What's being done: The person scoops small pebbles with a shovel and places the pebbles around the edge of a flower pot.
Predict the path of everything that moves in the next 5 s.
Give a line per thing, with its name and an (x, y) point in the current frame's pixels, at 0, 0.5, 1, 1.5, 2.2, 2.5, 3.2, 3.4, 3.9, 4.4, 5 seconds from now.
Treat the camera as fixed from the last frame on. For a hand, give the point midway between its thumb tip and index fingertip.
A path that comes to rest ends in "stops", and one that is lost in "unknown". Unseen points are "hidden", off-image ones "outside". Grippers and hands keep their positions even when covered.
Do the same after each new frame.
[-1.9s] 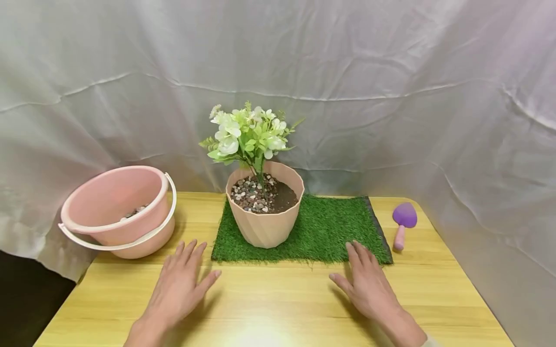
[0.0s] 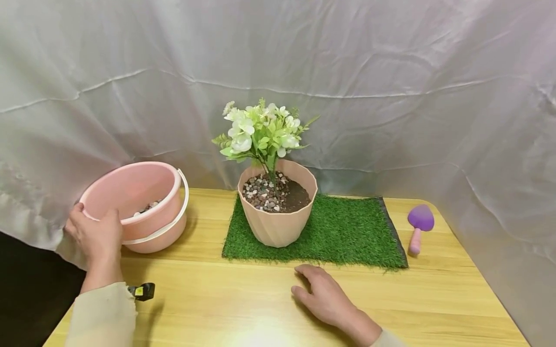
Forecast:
pink plastic bucket of pebbles: (135, 206) (137, 207) (140, 214) (147, 219) (160, 231) (168, 238) (181, 259) (185, 264) (200, 275) (217, 286) (257, 291)
large gray-brown pebble: hidden hidden hidden hidden hidden hidden hidden hidden (218, 290) (234, 300) (266, 307)
large round tan pebble: hidden hidden hidden hidden hidden hidden hidden hidden hidden (242, 315) (278, 323)
left hand: (95, 209) (94, 210) (93, 216) (100, 220) (112, 228) (121, 230) (140, 247) (144, 250) (157, 246) (176, 253) (220, 250)
right hand: (296, 277) (291, 277) (275, 263) (257, 250) (252, 248) (245, 244) (239, 242) (238, 251) (251, 264) (271, 274) (312, 277)

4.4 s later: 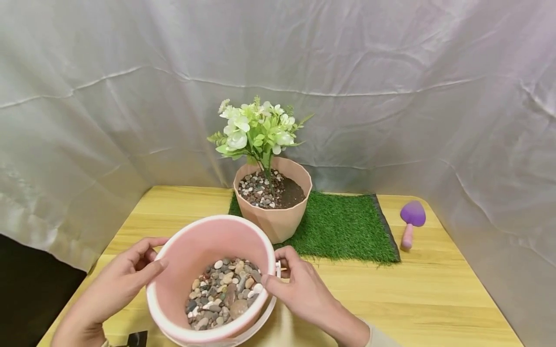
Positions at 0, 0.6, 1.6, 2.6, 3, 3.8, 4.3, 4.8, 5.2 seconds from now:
pink plastic bucket of pebbles: (214, 280) (253, 286) (300, 283) (301, 278) stops
large gray-brown pebble: (230, 294) (262, 300) (299, 295) (301, 290) stops
large round tan pebble: (239, 308) (274, 315) (317, 306) (317, 301) stops
left hand: (173, 249) (216, 245) (264, 249) (276, 238) (274, 238) (273, 241) stops
right hand: (267, 269) (307, 271) (348, 254) (348, 249) (349, 248) (348, 248) (348, 248) (364, 233) (396, 225)

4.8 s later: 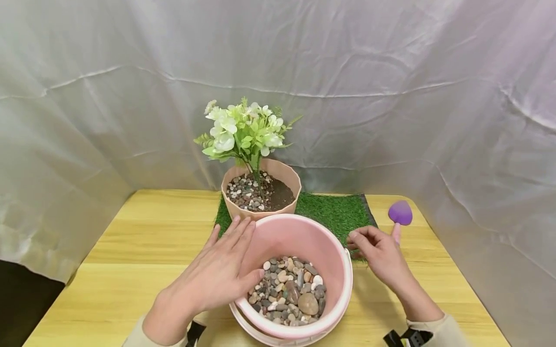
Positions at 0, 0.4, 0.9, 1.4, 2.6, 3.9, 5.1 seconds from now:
purple shovel with pink handle: (399, 221) (399, 221) (400, 220) (399, 219) (404, 203) (325, 237) (307, 260)
right hand: (353, 234) (384, 225) (399, 230) (398, 233) (421, 213) (352, 223) (313, 242)

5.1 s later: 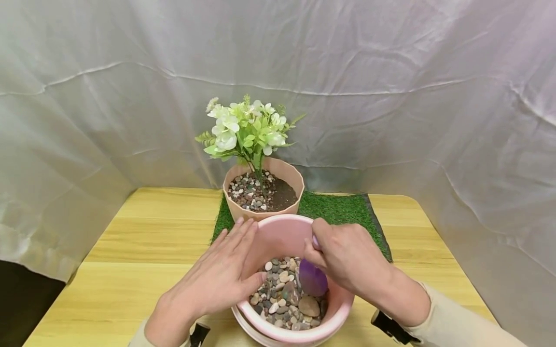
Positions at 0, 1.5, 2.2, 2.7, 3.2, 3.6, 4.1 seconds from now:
purple shovel with pink handle: (314, 268) (312, 266) (301, 271) (291, 265) (288, 273) (291, 276) (296, 280)
large gray-brown pebble: (291, 294) (287, 294) (265, 295) (259, 296) (259, 304) (260, 303) (266, 310)
right hand: (317, 244) (321, 247) (315, 244) (303, 244) (303, 246) (306, 249) (314, 252)

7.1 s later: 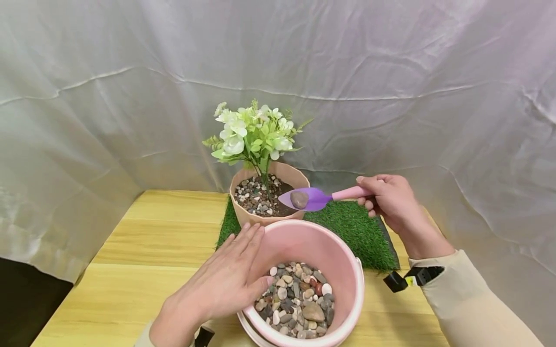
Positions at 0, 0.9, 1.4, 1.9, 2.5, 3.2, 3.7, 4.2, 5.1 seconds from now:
purple shovel with pink handle: (323, 198) (318, 186) (314, 185) (313, 183) (318, 181) (323, 222) (328, 254) (331, 274) (330, 287)
large gray-brown pebble: (299, 199) (294, 190) (286, 193) (278, 205) stops
right hand: (358, 184) (345, 170) (338, 173) (330, 165) (341, 161) (347, 196) (335, 226) (332, 247) (334, 253)

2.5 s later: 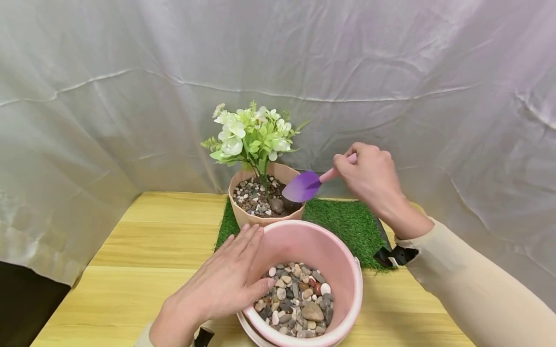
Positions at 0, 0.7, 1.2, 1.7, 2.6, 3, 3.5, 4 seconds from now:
purple shovel with pink handle: (316, 181) (321, 222) (326, 254) (329, 274) (328, 286) (316, 281) (300, 272) (296, 272)
large round tan pebble: (312, 311) (312, 311) (312, 311) (312, 311) (308, 312) (284, 308) (264, 294) (259, 302)
right hand: (339, 161) (345, 196) (333, 225) (330, 246) (332, 252) (328, 247) (316, 248) (310, 250)

